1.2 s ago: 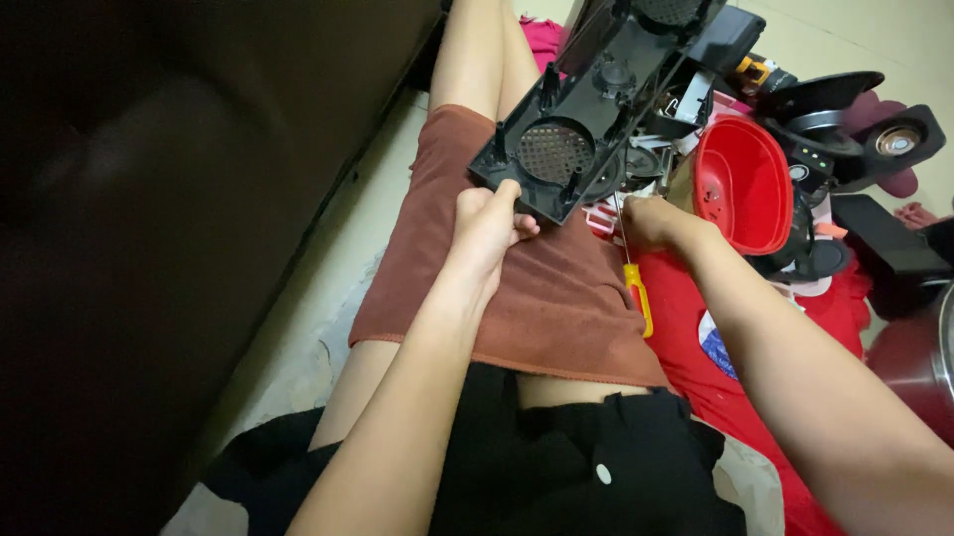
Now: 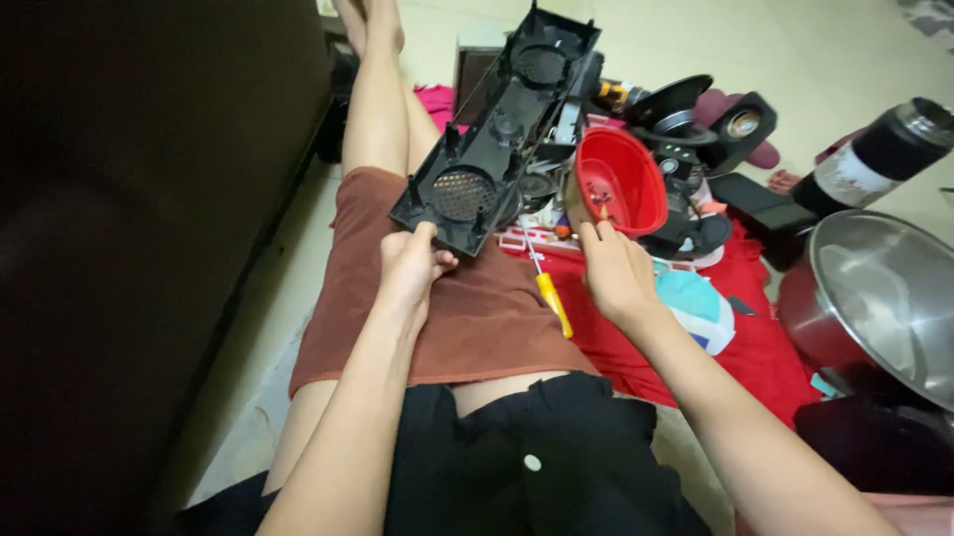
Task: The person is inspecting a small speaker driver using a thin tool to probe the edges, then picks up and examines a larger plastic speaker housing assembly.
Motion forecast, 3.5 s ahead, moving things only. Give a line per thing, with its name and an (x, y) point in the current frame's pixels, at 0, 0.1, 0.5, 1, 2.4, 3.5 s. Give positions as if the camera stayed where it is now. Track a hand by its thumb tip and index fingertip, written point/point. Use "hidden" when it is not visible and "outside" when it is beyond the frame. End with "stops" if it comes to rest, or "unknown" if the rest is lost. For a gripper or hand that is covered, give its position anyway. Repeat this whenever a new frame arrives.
black plastic speaker housing panel: (499, 131) (509, 137) (672, 167) (711, 200) (698, 172) (695, 176)
white and teal toothbrush: hidden hidden (790, 272) (905, 312) (915, 382) outside
left hand: (438, 228)/(440, 238) (445, 230)/(446, 240) (559, 220)/(564, 231) (617, 248)/(624, 263) (624, 238)/(633, 240) (623, 241)/(633, 243)
right hand: (601, 263)/(589, 243) (622, 268)/(612, 249) (737, 270)/(735, 256) (873, 311)/(868, 305) (929, 391)/outside (936, 336)/outside

